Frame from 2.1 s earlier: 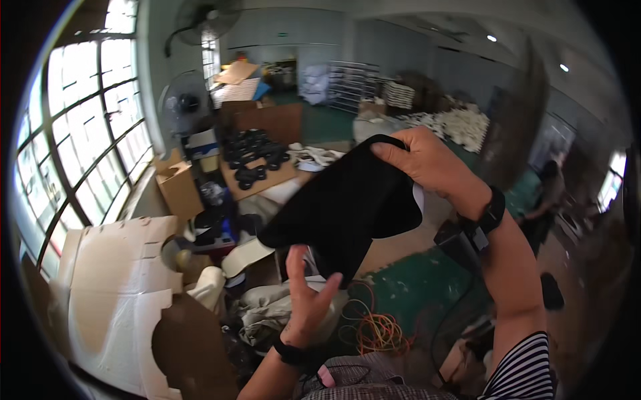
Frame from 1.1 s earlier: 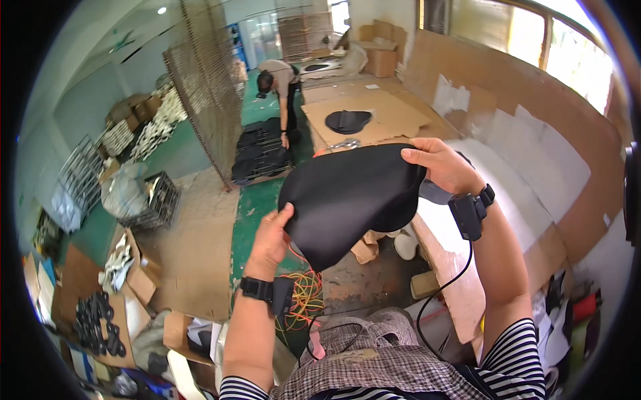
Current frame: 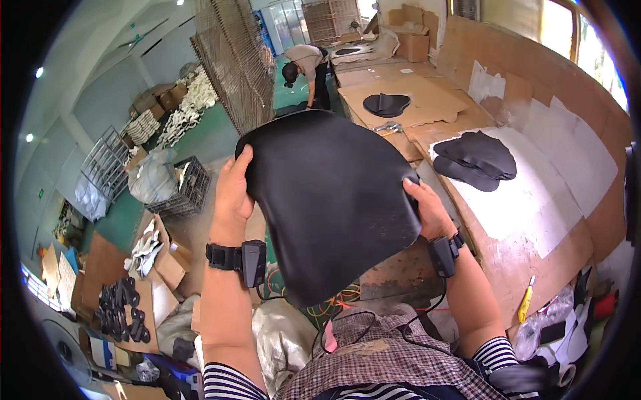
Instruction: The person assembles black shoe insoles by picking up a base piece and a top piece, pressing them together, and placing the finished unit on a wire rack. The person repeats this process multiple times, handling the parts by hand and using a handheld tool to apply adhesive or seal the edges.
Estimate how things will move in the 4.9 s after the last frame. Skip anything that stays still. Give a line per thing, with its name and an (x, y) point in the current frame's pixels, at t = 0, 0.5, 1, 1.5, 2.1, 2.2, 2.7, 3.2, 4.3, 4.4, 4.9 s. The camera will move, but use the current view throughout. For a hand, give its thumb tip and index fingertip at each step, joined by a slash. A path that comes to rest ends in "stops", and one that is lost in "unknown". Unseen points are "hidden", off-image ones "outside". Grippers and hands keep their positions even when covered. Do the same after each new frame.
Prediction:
black leather piece with white backing: (329, 200) (359, 223) (329, 265) (297, 320) (328, 314) (331, 307) (355, 301) (358, 286) hidden hidden hidden
left hand: (249, 148)/(259, 148) (339, 229)/(332, 215) (307, 238)/(312, 237) (285, 304)/(239, 289) (312, 302)/(312, 297) (321, 303)/(321, 295) (335, 292)/(337, 290) (351, 264)/(351, 271) unknown
right hand: (405, 181)/(392, 180) (354, 179)/(354, 190) (321, 225)/(323, 232) (285, 304)/(287, 297) (321, 291)/(335, 285) (337, 287)/(346, 286) (357, 271)/(363, 272) (376, 279)/(368, 272) (310, 290)/(307, 294) (320, 309)/(318, 311) (499, 271)/(496, 273)

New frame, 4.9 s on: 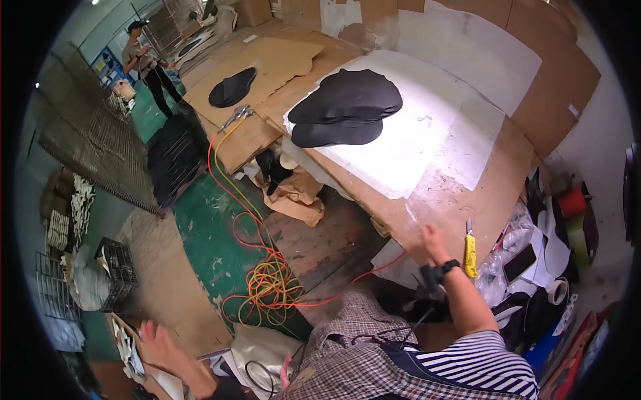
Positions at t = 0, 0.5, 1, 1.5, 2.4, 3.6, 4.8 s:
black saddle-shaped piece: (335, 131) (335, 131) (335, 131) (337, 138) (232, 102) (177, 96) (241, 92)
left hand: (161, 330)/(145, 322) (213, 291)/(205, 283) (184, 302)/(183, 300) (184, 215)/(184, 213) (186, 151)/(188, 147) (170, 94)/(175, 94) (230, 92)/(231, 89)
right hand: (424, 228)/(422, 229) (384, 225)/(385, 225) (325, 150)/(327, 147) (346, 118)/(347, 109) (232, 91)/(234, 95) (242, 93)/(243, 94) (249, 100)/(256, 96)

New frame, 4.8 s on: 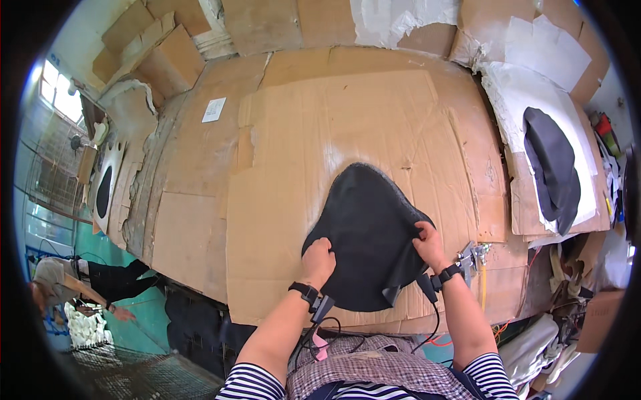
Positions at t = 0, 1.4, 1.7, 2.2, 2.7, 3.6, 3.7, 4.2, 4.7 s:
stack of black saddle-shaped pieces: (553, 162) (553, 162) (553, 162) (554, 146) (560, 141) (559, 227) (561, 236) (421, 246) (362, 238)
left hand: (331, 253)/(327, 246) (385, 233)/(382, 220) (448, 228)/(447, 216) (450, 234)/(448, 223) (474, 221)/(472, 207) (530, 230)/(540, 208) (527, 246)/(538, 221) (369, 284)/(365, 259) (322, 258)/(312, 240)
right hand: (414, 240)/(417, 226) (550, 193)/(558, 185) (554, 175)/(559, 169) (554, 190)/(558, 169) (572, 171)/(574, 159) (584, 233)/(587, 216) (589, 238)/(594, 220) (439, 200)/(419, 172) (396, 219)/(405, 201)

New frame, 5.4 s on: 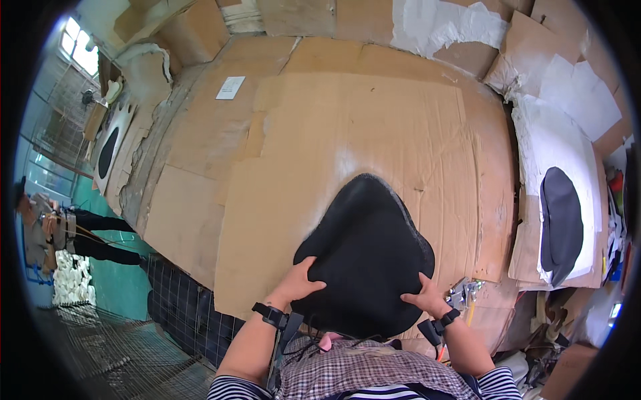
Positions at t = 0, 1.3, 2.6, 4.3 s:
metal spray gun: (462, 293) (462, 293) (462, 293) (452, 399)
left hand: (325, 284)/(315, 258) (316, 258)/(305, 248) (307, 267)/(301, 266) (219, 346)/(218, 338)
right hand: (402, 298)/(413, 274) (420, 269)/(428, 256) (420, 252)/(426, 245) (448, 394)/(459, 371)

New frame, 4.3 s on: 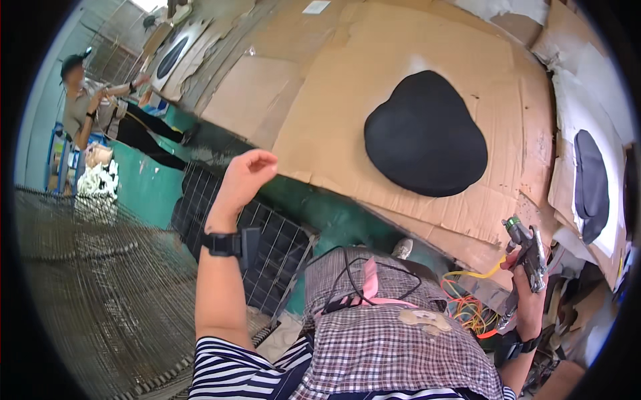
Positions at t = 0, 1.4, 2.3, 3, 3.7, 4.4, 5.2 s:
metal spray gun: (529, 252) (499, 257) (495, 265) (529, 309) (539, 297) (551, 287) (545, 290)
left hand: (274, 169)/(276, 162) (344, 227)/(344, 224) (266, 293)/(266, 291) (288, 165)/(284, 149) (410, 216)/(424, 196) (422, 196)/(429, 170) (409, 220)/(416, 202)
right hand: (515, 268)/(524, 239) (488, 270)/(503, 239) (480, 280)/(498, 251) (510, 323)/(531, 288) (526, 313)/(541, 278) (538, 303)/(550, 271) (530, 306)/(543, 274)

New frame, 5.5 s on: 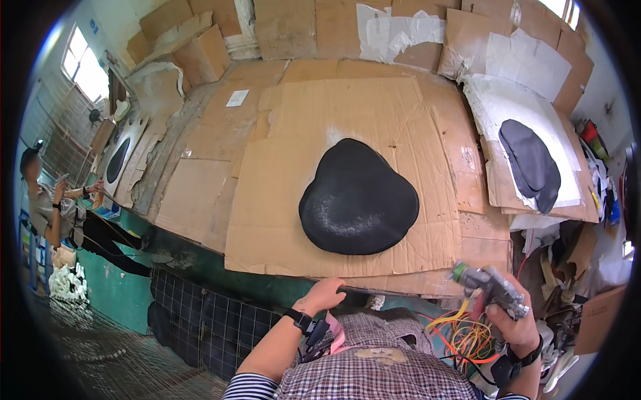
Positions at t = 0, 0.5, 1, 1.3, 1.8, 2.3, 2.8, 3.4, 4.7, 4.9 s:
metal spray gun: (493, 288) (487, 305) (513, 291) (505, 292) (504, 298) (521, 281) (516, 281) (480, 226) hidden hidden
black saddle-shaped piece: (358, 198) (358, 198) (358, 198) (358, 198) (357, 197) (354, 195) (351, 196) (323, 207) (239, 384) (239, 389)
left hand: (343, 295)/(343, 285) (324, 286)/(321, 278) (315, 261)/(314, 254) (309, 237)/(307, 228) (315, 233)/(306, 225) (318, 230)/(316, 230) (319, 229)/(308, 227) (294, 212)/(291, 191) outside outside
right hand: (488, 311)/(487, 273) (482, 327)/(479, 290) (508, 308)/(508, 272) (497, 313)/(498, 279) (498, 320)/(497, 290) (517, 305)/(514, 272) (517, 301)/(511, 270) (472, 234)/(477, 218) (227, 364)/(219, 353) (228, 372)/(215, 363)

